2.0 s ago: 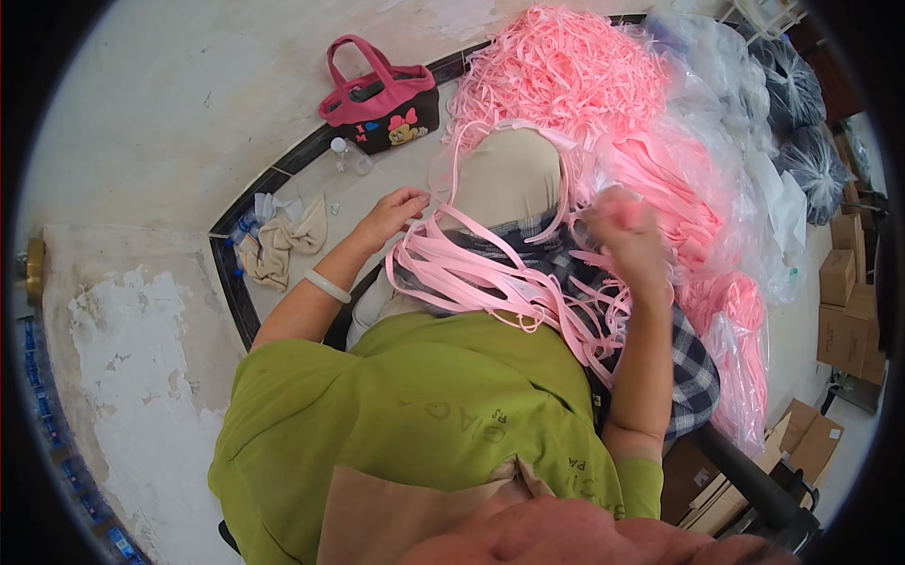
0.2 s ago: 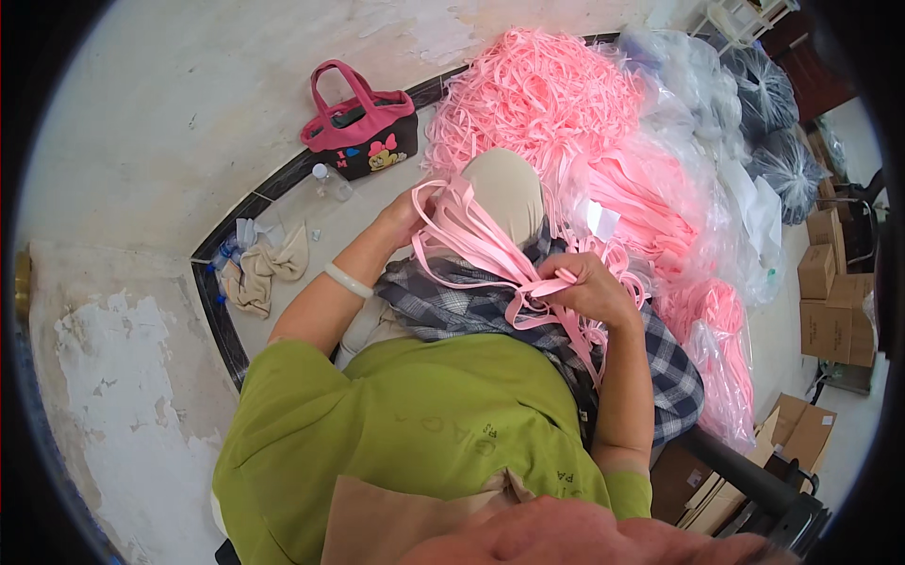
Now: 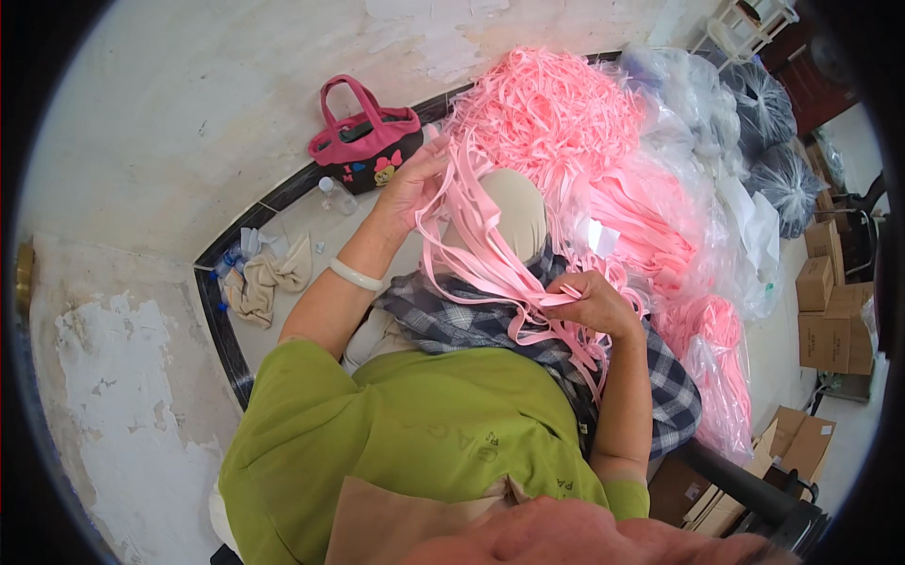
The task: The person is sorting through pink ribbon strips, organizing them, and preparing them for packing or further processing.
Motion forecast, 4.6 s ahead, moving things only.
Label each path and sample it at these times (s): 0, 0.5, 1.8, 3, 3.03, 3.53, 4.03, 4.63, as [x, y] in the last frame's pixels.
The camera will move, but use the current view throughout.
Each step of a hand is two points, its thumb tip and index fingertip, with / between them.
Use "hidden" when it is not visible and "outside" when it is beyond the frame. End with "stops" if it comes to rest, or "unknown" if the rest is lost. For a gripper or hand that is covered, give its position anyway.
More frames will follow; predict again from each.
bundle of long pink ribbon strips: [520, 280] [569, 293] [610, 278] [591, 273] [588, 275] [593, 279] [597, 281] [584, 278]
left hand: [449, 153]/[456, 137] [554, 186]/[558, 153] [560, 185]/[569, 165] [574, 225]/[589, 209] [564, 214]/[577, 196] [496, 207]/[503, 182] [457, 195]/[463, 194] [443, 220]/[443, 247]
right hand: [548, 314]/[545, 303] [618, 217]/[610, 212] [740, 243]/[730, 238] [642, 201]/[634, 208] [650, 203]/[642, 211] [700, 213]/[687, 217] [748, 240]/[733, 242] [741, 246]/[726, 257]

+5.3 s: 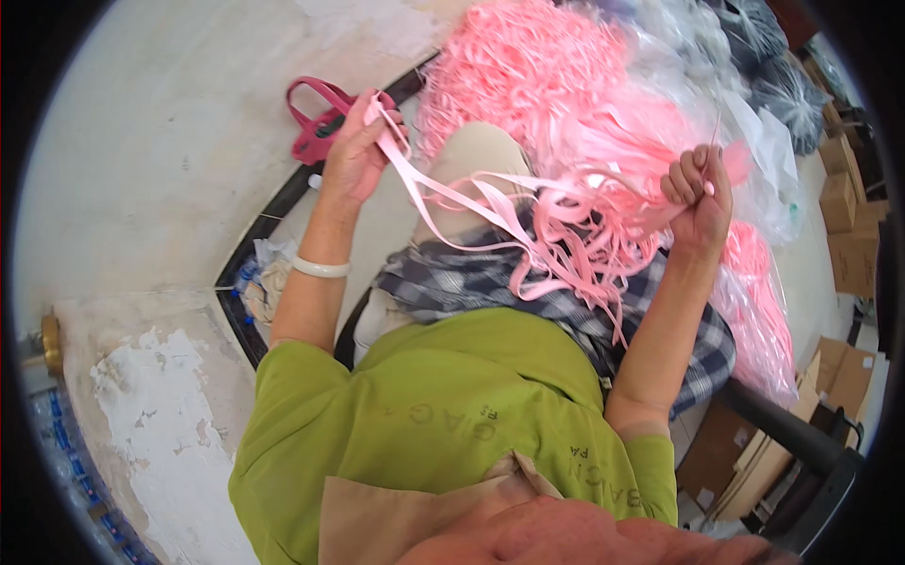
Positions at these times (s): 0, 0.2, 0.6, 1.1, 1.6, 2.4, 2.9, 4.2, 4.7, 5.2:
bundle of long pink ribbon strips: [573, 233] [577, 233] [569, 229] [581, 230] [606, 226] [606, 229] [638, 220] [803, 182] [743, 170] [746, 140]
left hand: [382, 119]/[379, 92] [429, 110]/[413, 64] [534, 136]/[519, 71] [578, 135]/[583, 80] [609, 151]/[618, 146] [627, 148]/[630, 156] [661, 162]/[665, 159] [653, 54]/[657, 64] [607, 73]/[620, 80] [655, 65]/[670, 37]
right hand: [718, 147]/[703, 163] [679, 143]/[668, 159] [579, 154]/[571, 138] [593, 150]/[587, 135] [658, 140]/[654, 134] [647, 145]/[639, 142] [708, 134]/[693, 133] unknown

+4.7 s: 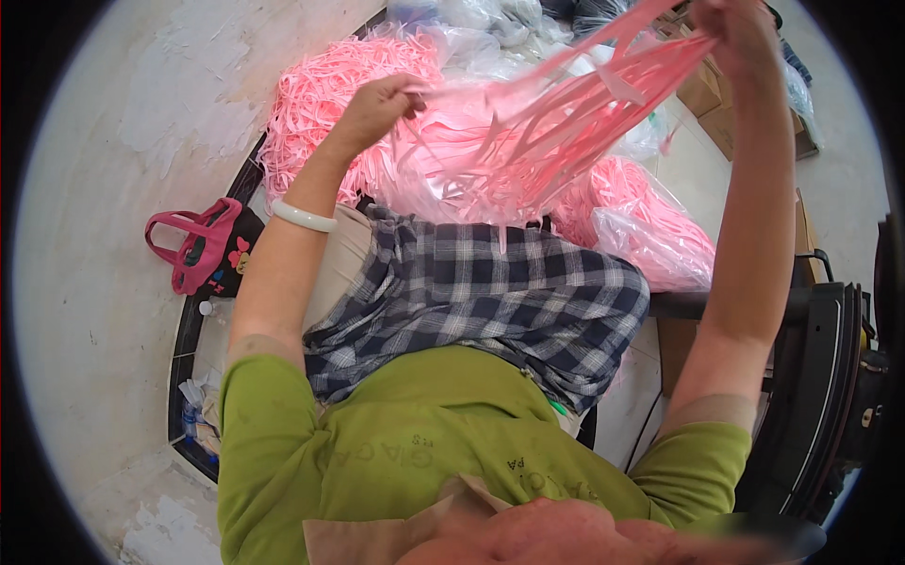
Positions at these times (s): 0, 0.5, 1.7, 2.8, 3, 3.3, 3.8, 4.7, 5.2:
bundle of long pink ribbon strips: [573, 120] [562, 92] [473, 126] [432, 82] [416, 80] [397, 77] [292, 41] [319, 22] [313, 43]
left hand: [412, 91]/[428, 90] [445, 67]/[457, 29] [543, 52]/[544, 66] outside outside outside unknown
right hand: outside outside outside/[474, 9] [474, 162]/[481, 162] [479, 191]/[485, 194] [482, 200]/[487, 200] [502, 224]/[509, 222] [485, 206]/[494, 197] [444, 191]/[486, 125]

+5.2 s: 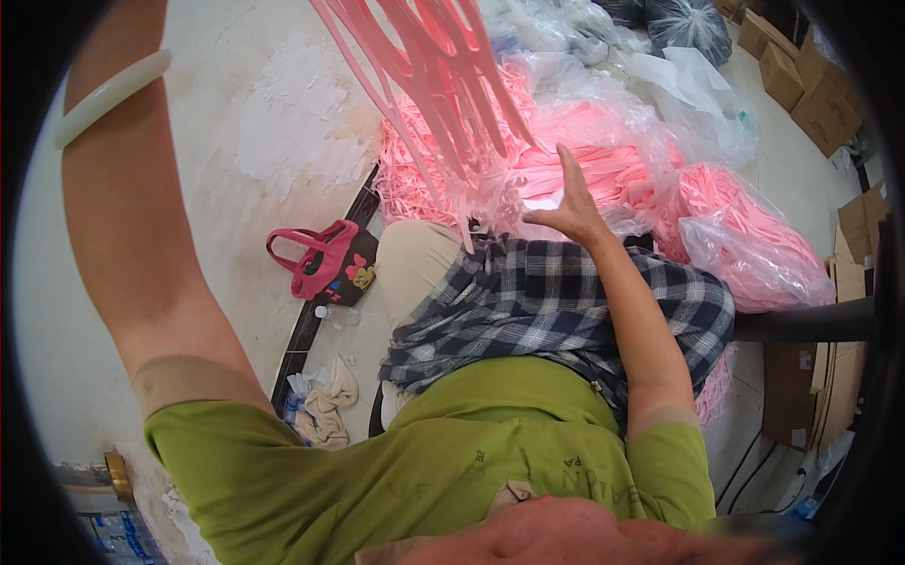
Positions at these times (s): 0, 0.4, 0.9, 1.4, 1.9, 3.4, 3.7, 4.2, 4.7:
bundle of long pink ribbon strips: [385, 96] [388, 106] [366, 96] [328, 169] [306, 223] [284, 242] [290, 232] [296, 224] [268, 249]
tangle of thin pink ribbon trimmings: hidden hidden hidden hidden [556, 267] [507, 219] [524, 218] [546, 209] [514, 231]
right hand: [528, 214]/[559, 149] [524, 222]/[517, 210] [652, 157]/[653, 145] [636, 186]/[632, 167] [597, 260]/[587, 233] [428, 218]/[424, 194] [506, 166]/[499, 180] [593, 182]/[589, 189] [544, 235]/[547, 243]

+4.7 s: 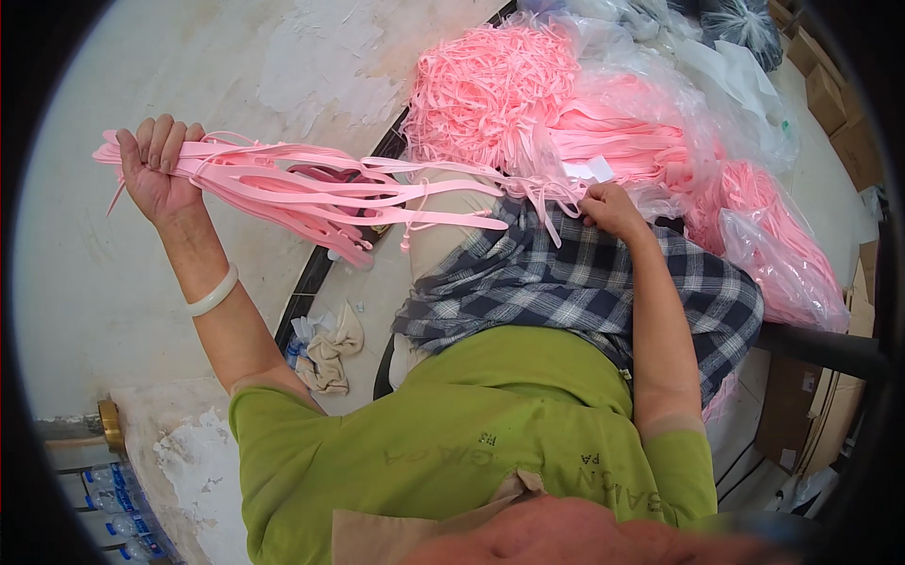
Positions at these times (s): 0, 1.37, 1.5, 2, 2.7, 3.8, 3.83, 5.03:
bundle of long pink ribbon strips: [283, 184] [241, 180] [216, 174] [219, 174] [404, 82] [479, 98] stops
tangle of thin pink ribbon trimmings: [549, 191] [604, 194] [604, 194] [604, 194] [604, 194] [653, 61] [652, 59] [658, 145]
left hand: [125, 126]/[142, 162] [83, 131]/[94, 154] [70, 128]/[80, 149] [75, 122]/[86, 142] [368, 11]/[373, 38] [488, 54]/[488, 79] [491, 54]/[492, 80] [491, 52]/[504, 72]
right hand: [582, 199]/[582, 208] [626, 143]/[622, 156] [624, 146]/[620, 158] [635, 151]/[636, 164] [627, 167]/[645, 160] [710, 71]/[704, 66] [714, 68]/[707, 62] [683, 139]/[685, 142]

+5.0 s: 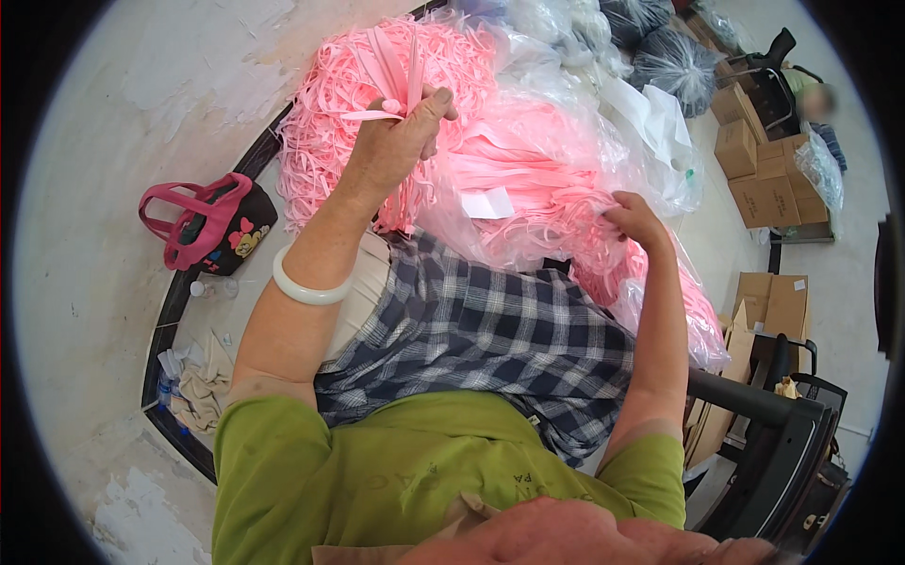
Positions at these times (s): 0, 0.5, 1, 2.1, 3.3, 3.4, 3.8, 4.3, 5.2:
bundle of long pink ribbon strips: [407, 158] [406, 153] [432, 163] [635, 160] [563, 233] [586, 226] [661, 268] [634, 332] [556, 402]
tangle of thin pink ribbon trimmings: [591, 229] [461, 4] hidden hidden hidden hidden hidden hidden hidden
left hand: [448, 93]/[451, 119] [463, 113]/[455, 115] [485, 148]/[483, 144] outside [428, 61]/[462, 75] [425, 65]/[454, 80] [627, 174]/[630, 201] [654, 280]/[645, 299] [536, 340]/[519, 356]
right hand: [605, 206]/[603, 206] [543, 53]/[560, 24] [490, 122]/[478, 91] [559, 233]/[461, 162] [681, 226]/[677, 228] [694, 221]/[690, 222] [754, 277]/[749, 280] [690, 331]/[688, 332] [642, 407]/[636, 414]

